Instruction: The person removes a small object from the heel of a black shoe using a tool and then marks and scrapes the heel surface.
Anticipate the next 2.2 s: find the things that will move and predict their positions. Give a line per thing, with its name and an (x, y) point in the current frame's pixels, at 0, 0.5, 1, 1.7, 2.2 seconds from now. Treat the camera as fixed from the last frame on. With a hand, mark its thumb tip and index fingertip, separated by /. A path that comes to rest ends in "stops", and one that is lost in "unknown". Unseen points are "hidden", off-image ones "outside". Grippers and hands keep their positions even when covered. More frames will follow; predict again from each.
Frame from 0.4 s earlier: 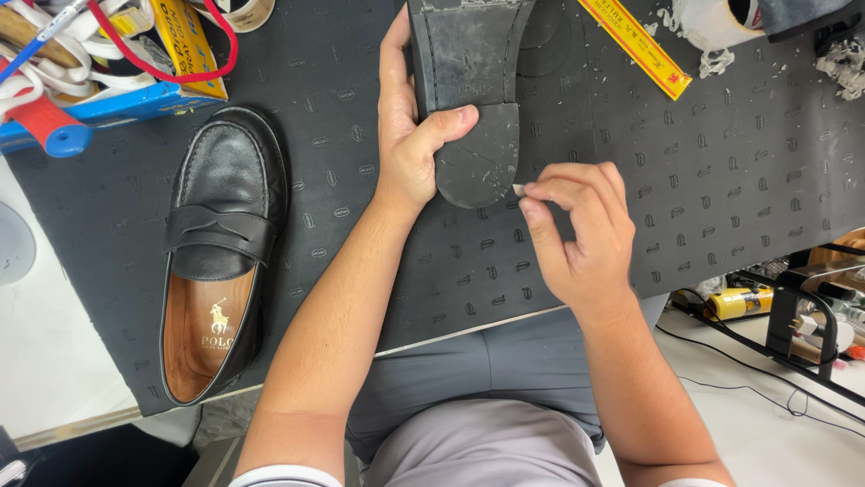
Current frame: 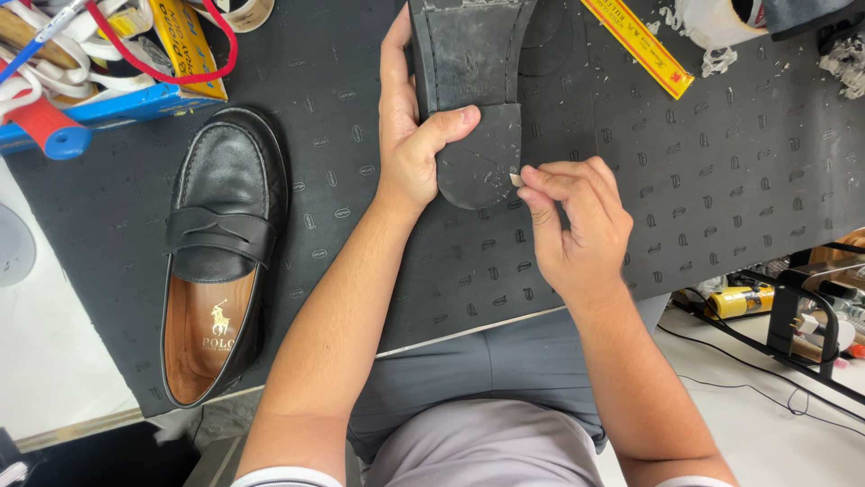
right hand: (517, 181)/(532, 180) (524, 164)/(534, 165) (515, 178)/(528, 179) (521, 168)/(529, 175) (522, 175)/(534, 181)

